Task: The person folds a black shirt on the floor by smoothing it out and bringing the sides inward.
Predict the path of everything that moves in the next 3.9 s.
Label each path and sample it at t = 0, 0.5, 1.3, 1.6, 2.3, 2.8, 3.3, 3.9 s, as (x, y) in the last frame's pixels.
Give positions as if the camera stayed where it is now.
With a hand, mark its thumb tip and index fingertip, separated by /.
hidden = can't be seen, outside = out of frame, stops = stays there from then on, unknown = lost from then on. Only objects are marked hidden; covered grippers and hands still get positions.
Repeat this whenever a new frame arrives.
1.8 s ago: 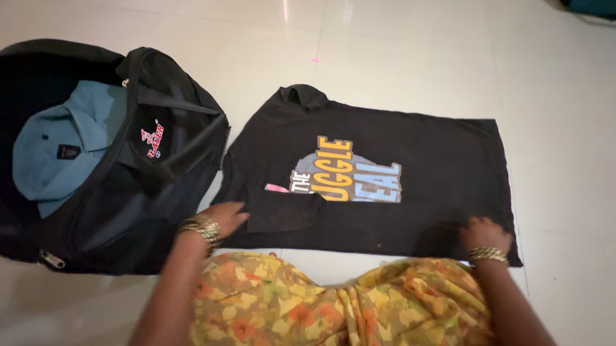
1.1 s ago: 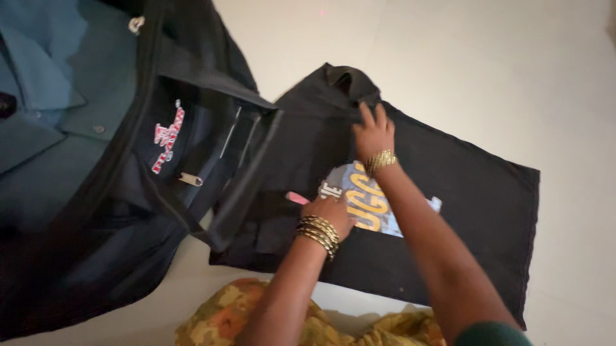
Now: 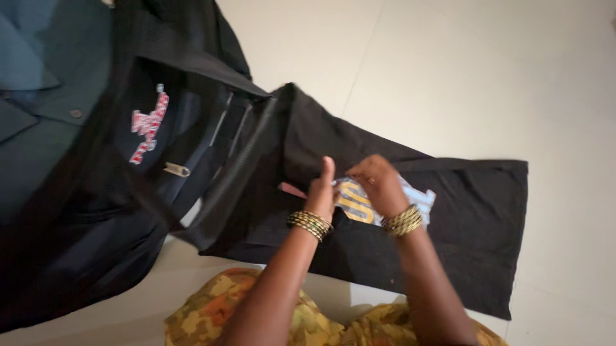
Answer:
black printed T-shirt: (371, 205) (364, 206) (348, 198) (359, 200) (362, 205) (365, 210) (377, 211) (380, 204)
left hand: (331, 162)/(335, 188) (344, 158)/(329, 141) (363, 113)/(357, 102) (358, 106)/(348, 83) (306, 168)/(297, 152) (303, 199)/(279, 196) (316, 138)/(303, 125) (308, 56)/(283, 66)
right hand: (354, 178)/(351, 172) (440, 167)/(444, 159) (534, 166)/(545, 165) (557, 193)/(557, 187) (532, 255)/(537, 252) (531, 261)/(545, 256) (504, 232)/(518, 229) (497, 212)/(515, 207)

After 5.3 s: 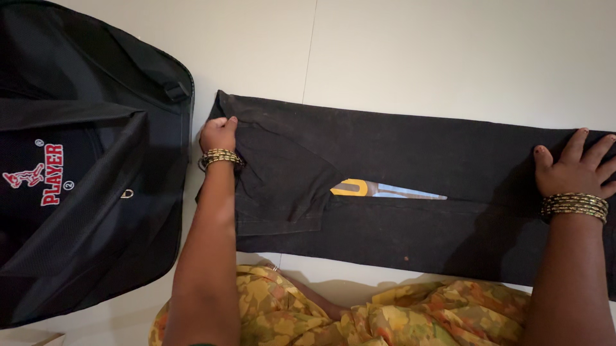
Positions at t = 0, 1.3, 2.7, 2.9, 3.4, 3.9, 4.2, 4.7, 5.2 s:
black printed T-shirt: (395, 190) (399, 185) (399, 185) (399, 185) (403, 184) (397, 187) (385, 189) (371, 192) (381, 193)
left hand: (235, 119)/(226, 122) (265, 115)/(237, 95) (335, 166)/(326, 136) (335, 166)/(326, 135) (338, 166)/(328, 136) stops
right hand: (538, 149)/(588, 130) (538, 149)/(587, 134) outside outside outside outside outside outside (383, 163)/(402, 127)

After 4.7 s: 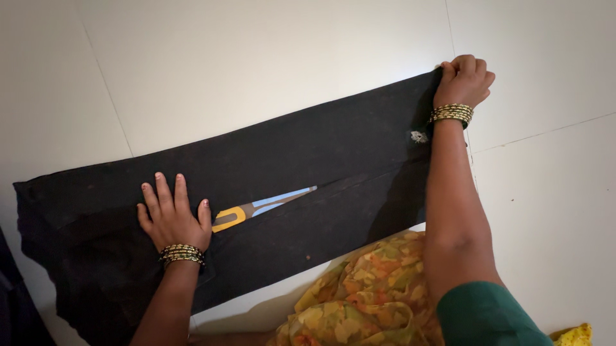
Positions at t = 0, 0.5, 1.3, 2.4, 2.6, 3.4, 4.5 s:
left hand: (204, 203)/(177, 177) (201, 202)/(175, 176) (198, 201)/(171, 176) (199, 202)/(169, 176) (200, 204)/(171, 178) (93, 190)/(42, 177) (67, 178)/(7, 170)
right hand: (446, 64)/(452, 69) (236, 182)/(237, 139) (402, 90)/(429, 69) (381, 116)/(408, 94) (314, 164)/(330, 136) (311, 165)/(325, 137) (311, 158)/(326, 130)

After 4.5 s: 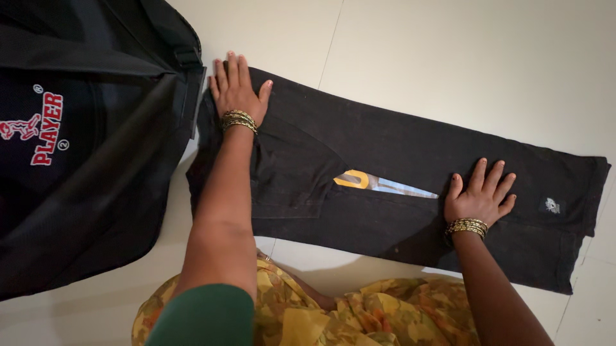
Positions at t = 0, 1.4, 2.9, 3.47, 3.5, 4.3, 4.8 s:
black printed T-shirt: (387, 185) (389, 194) (374, 209) (365, 229) (365, 228) (375, 215) (372, 219)
left hand: (270, 83)/(239, 55) (235, 182)/(222, 167) (242, 197)/(241, 191) (247, 187)/(242, 184) (248, 186)/(243, 182) (264, 190)/(268, 165) (243, 205)/(246, 193)
right hand: (457, 175)/(484, 159) (459, 184)/(478, 170) (293, 244)/(292, 228) (297, 235)/(304, 218) (294, 235)/(302, 218) (335, 199)/(338, 197) (328, 202)/(330, 196)

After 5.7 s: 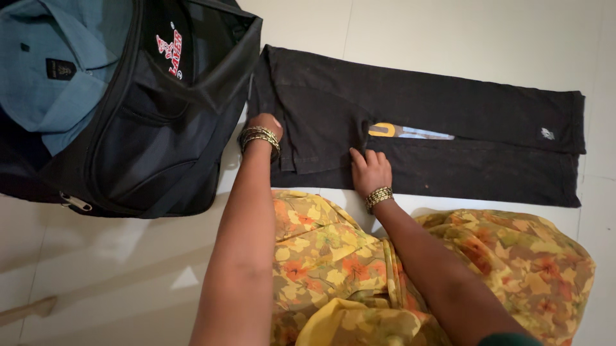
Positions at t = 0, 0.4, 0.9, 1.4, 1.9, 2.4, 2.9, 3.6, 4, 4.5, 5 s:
left hand: (276, 128)/(276, 128) (278, 107)/(275, 107) (288, 95)/(279, 98) (294, 97)/(277, 95) (282, 110)/(270, 95) (298, 115)/(281, 98) (304, 143)/(297, 129) (303, 156)/(297, 146) (304, 159)/(305, 155) (292, 160)/(285, 153) (283, 150)/(282, 149)
right hand: (354, 163)/(352, 150) (355, 169)/(353, 150) (352, 169)/(350, 151) (351, 170)/(350, 152) (351, 170)/(349, 152) (351, 169)/(349, 150) (361, 161)/(362, 146) (360, 158)/(360, 145) (363, 155)/(362, 144) (369, 158)/(366, 152) (384, 153)/(371, 129)

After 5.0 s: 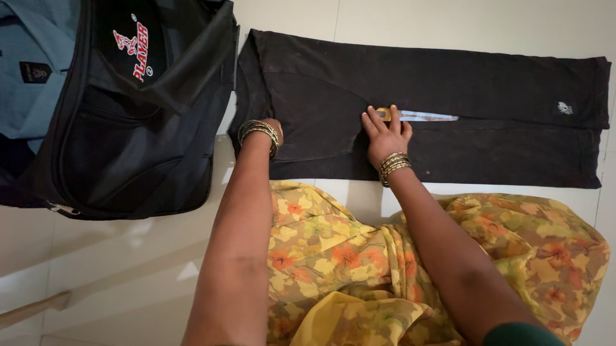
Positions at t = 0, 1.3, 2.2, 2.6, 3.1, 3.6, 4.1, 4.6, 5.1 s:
black printed T-shirt: (412, 115) (408, 117) (410, 119) (409, 118) (413, 116) (412, 113) (412, 111) (414, 104) (414, 103)
left hand: (275, 139)/(274, 138) (281, 130)/(266, 118) (286, 140)/(271, 128) (287, 138)/(277, 118) (285, 115)/(292, 94) (284, 82)/(282, 77) (289, 37)/(283, 31) (288, 48)/(285, 27) (276, 46)/(266, 30)
right hand: (377, 138)/(363, 113) (349, 160)/(342, 146) (351, 142)/(349, 137) (357, 135)/(354, 134) (359, 120)/(359, 112) (369, 102)/(369, 95) (365, 61)/(376, 47) (366, 63)/(367, 47) (386, 45)/(389, 35)

